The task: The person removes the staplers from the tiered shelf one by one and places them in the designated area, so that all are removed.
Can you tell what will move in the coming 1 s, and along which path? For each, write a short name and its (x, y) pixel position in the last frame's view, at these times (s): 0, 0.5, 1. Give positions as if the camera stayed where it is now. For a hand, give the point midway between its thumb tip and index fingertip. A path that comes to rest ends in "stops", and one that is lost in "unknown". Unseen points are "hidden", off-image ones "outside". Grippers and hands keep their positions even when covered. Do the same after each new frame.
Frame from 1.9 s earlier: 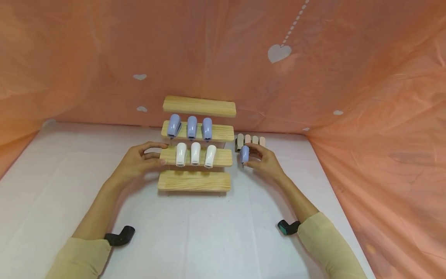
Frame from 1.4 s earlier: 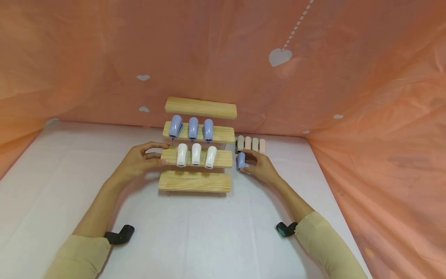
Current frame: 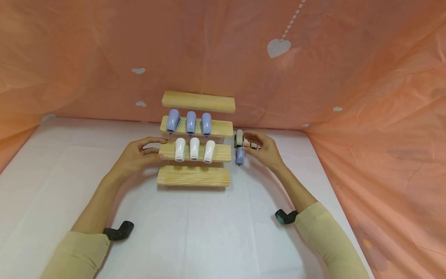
right hand: (241, 141) (236, 133) (226, 125)

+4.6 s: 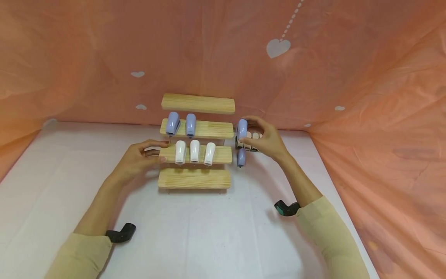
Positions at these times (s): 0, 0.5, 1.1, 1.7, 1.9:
lavender-blue mini stapler: (242, 129) (248, 140) (252, 149) (251, 156) (251, 157)
right hand: (239, 130) (244, 140) (249, 149) (248, 155) (248, 156)

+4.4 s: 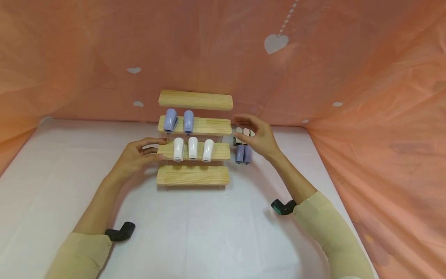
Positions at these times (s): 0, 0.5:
right hand: (232, 126) (215, 123)

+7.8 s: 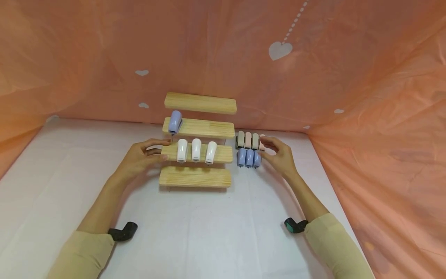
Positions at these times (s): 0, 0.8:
right hand: (257, 146) (239, 134)

